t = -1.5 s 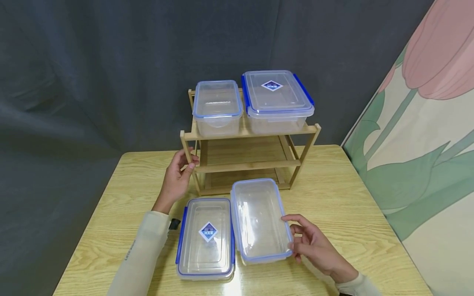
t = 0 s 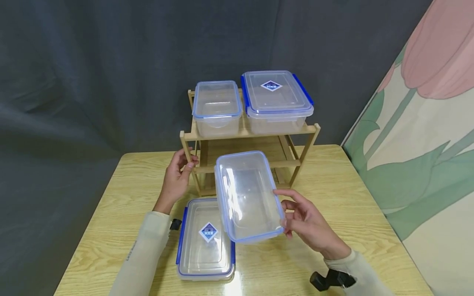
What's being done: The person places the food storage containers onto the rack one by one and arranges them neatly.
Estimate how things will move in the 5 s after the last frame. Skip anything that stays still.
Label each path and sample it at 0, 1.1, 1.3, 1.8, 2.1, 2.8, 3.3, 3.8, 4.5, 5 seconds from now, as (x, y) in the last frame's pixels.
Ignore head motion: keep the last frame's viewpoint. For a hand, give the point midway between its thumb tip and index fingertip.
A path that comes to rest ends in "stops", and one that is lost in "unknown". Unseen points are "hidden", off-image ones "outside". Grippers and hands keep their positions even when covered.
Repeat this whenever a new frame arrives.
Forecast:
clear food container with light blue rim: (250, 197) (233, 176) (232, 174) (231, 170) (231, 166) (230, 160) (229, 156) (228, 154) stops
right hand: (282, 207) (262, 187) (261, 184) (258, 179) (258, 174) (256, 166) (255, 163) (252, 160) (252, 158) (259, 170)

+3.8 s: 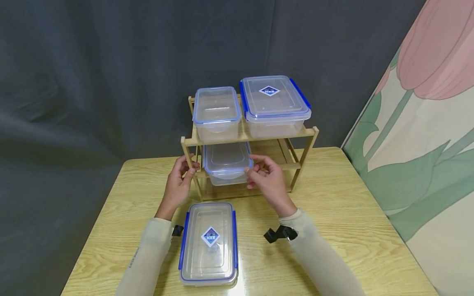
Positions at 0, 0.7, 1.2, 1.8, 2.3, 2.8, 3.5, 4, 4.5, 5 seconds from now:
right hand: (252, 164) (252, 162) (259, 174) (248, 211) (241, 240) (239, 253) (235, 260) (234, 259) (236, 254) (240, 249)

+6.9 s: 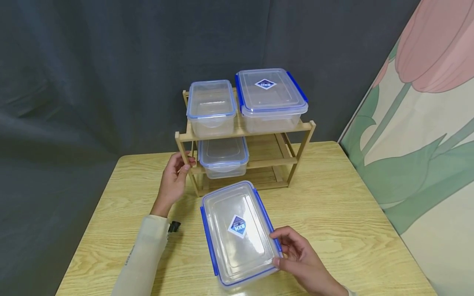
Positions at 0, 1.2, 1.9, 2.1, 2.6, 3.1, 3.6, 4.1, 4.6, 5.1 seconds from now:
clear food container with dark blue clips and diamond label: (240, 234) (270, 217) (286, 197) (294, 191) (293, 180) (286, 176) (283, 168) (282, 163) (278, 158) (277, 151)
right hand: (277, 249) (311, 236) (330, 220) (335, 213) (333, 199) (325, 193) (320, 182) (314, 177) (309, 168) (307, 160)

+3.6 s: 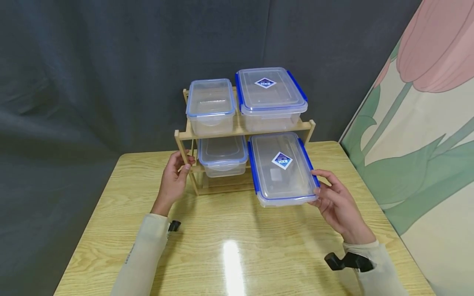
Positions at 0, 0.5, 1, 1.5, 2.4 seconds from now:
clear food container with dark blue clips and diamond label: (282, 167) (281, 162) (278, 157) (276, 151) (274, 145)
right hand: (319, 181) (313, 177) (308, 168) (306, 160) (303, 152)

